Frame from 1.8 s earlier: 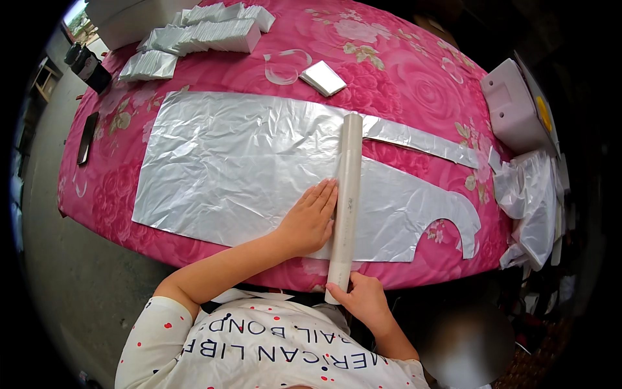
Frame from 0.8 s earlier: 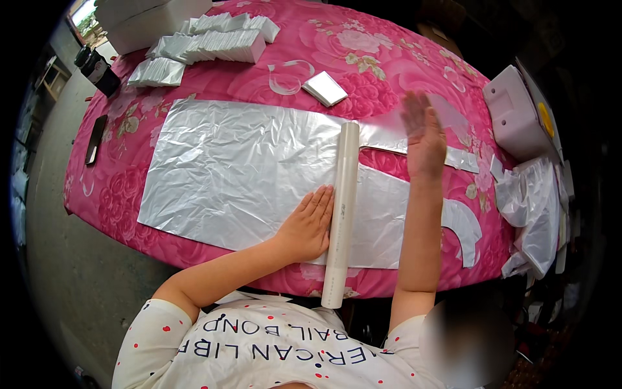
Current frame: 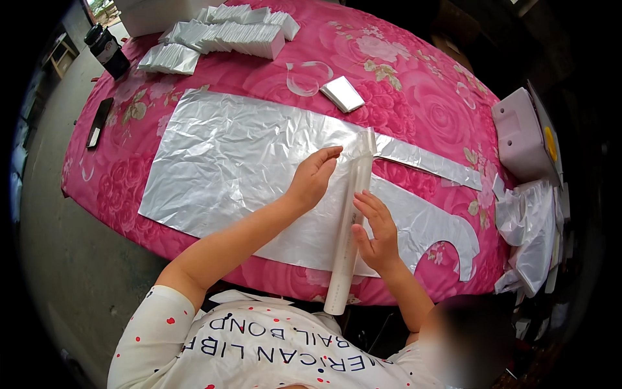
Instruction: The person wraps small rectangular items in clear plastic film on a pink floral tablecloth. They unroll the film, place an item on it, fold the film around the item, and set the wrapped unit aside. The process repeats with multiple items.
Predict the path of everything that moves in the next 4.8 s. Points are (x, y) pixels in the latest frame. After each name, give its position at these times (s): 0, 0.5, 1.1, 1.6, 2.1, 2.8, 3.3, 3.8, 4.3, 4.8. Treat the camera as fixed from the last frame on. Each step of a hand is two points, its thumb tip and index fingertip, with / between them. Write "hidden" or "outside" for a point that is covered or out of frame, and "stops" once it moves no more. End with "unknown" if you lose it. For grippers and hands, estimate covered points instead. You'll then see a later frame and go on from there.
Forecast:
white rolling tube: (352, 220) (330, 211) (201, 183) (178, 169) (221, 168) (251, 231) (242, 253) (237, 268) (272, 281) (303, 204)
thin translucent plastic apron: (287, 177) (281, 177) (203, 170) (177, 154) (221, 145) (269, 205) (262, 229) (285, 221) (338, 195) (317, 184)
left hand: (336, 161)/(338, 150) (302, 127)/(308, 122) (155, 239)/(159, 224) (183, 252)/(178, 226) (205, 269)/(238, 243) (226, 275)/(235, 270) (211, 297)/(231, 299) (205, 311)/(226, 300) (197, 296)/(214, 278) (281, 273)/(299, 234)
right hand: (349, 228)/(353, 200) (306, 239)/(302, 204) (193, 196)/(184, 173) (165, 157)/(185, 135) (194, 160)/(207, 137) (286, 156)/(290, 149) (300, 177)/(302, 184) (343, 162)/(346, 169) (392, 147)/(390, 152) (341, 136)/(342, 139)

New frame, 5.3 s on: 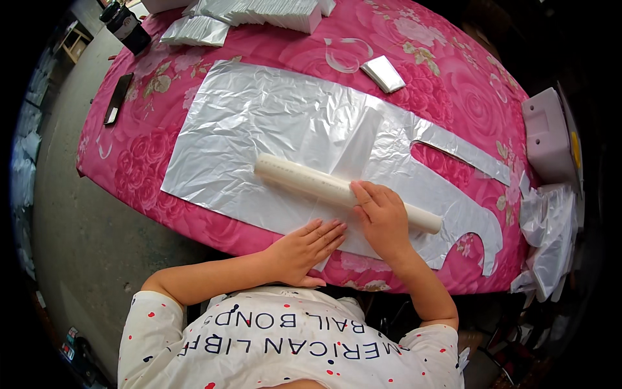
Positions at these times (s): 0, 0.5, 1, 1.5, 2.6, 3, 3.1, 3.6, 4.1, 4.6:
white rolling tube: (348, 194) (364, 217) (375, 128) stops
thin translucent plastic apron: (347, 175) (345, 188) (345, 195) (334, 245) (348, 186) (352, 189) (348, 207) (350, 193) stops
left hand: (328, 283)/(342, 236) (315, 281)/(346, 248) (308, 282)/(338, 261) (313, 266)/(337, 237) (332, 220)/(341, 186) (324, 213)/(341, 200) (319, 227)/(339, 214) (327, 207)/(328, 174) (342, 206)/(354, 166) (360, 223)/(353, 167)
right hand: (362, 207)/(360, 180) (384, 229)/(383, 207) (380, 140)/(377, 118) (348, 238)/(336, 220) (352, 204)/(358, 176) (361, 199)/(351, 185) (357, 213)/(348, 201) (356, 206)/(356, 207) (355, 199)/(357, 207) (361, 214)/(372, 209)

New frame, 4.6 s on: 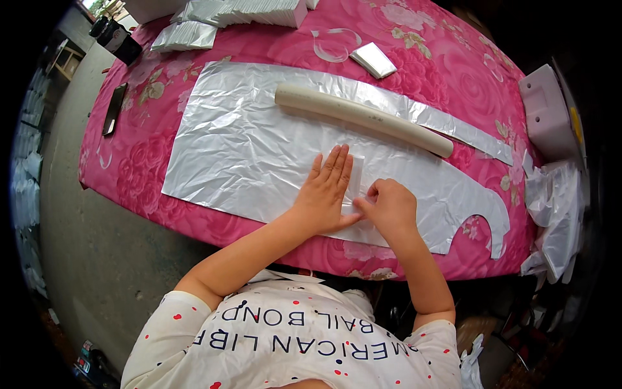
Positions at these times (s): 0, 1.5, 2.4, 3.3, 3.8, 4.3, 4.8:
white rolling tube: (367, 117) (367, 117) (375, 186) (394, 187) (391, 188) stops
thin translucent plastic apron: (349, 182) (376, 60) stops
thin translucent plastic apron: (296, 156) (296, 156) (296, 156) (362, 160) (318, 158) (323, 154) (329, 154)
left hand: (361, 211)/(349, 155) (269, 253)/(262, 215) (380, 236)/(397, 197) (403, 231)/(411, 186) (223, 153)/(225, 150) (356, 209)/(372, 180) (365, 214)/(370, 179)
right hand: (362, 202)/(372, 196) (387, 64)/(392, 64) (392, 217)/(400, 194) (451, 215)/(454, 214) (369, 262)/(389, 255) (357, 269)/(371, 270) (387, 166)/(385, 193)

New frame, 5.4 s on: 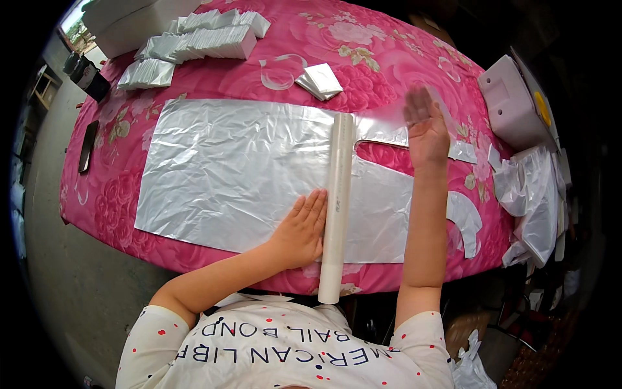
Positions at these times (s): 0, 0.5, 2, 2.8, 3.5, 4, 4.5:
white rolling tube: (337, 206) (337, 206) (181, 184) (221, 152) (252, 240) (248, 247) (232, 285)
thin translucent plastic apron: (274, 178) (271, 171) (204, 165) (254, 126) (267, 218) (270, 222) (349, 175)
left hand: (324, 236)/(326, 202) (328, 233)/(327, 194) (160, 250)/(145, 231) (206, 238)/(229, 219) (225, 297)/(233, 290) (222, 299)/(234, 289) (195, 328)/(206, 313)
right hand: (431, 102)/(415, 91) (213, 185)/(211, 161) (167, 189)/(160, 170) (190, 148)/(206, 131) (316, 148)/(313, 146) (301, 165)/(304, 172) (397, 123)/(397, 127)

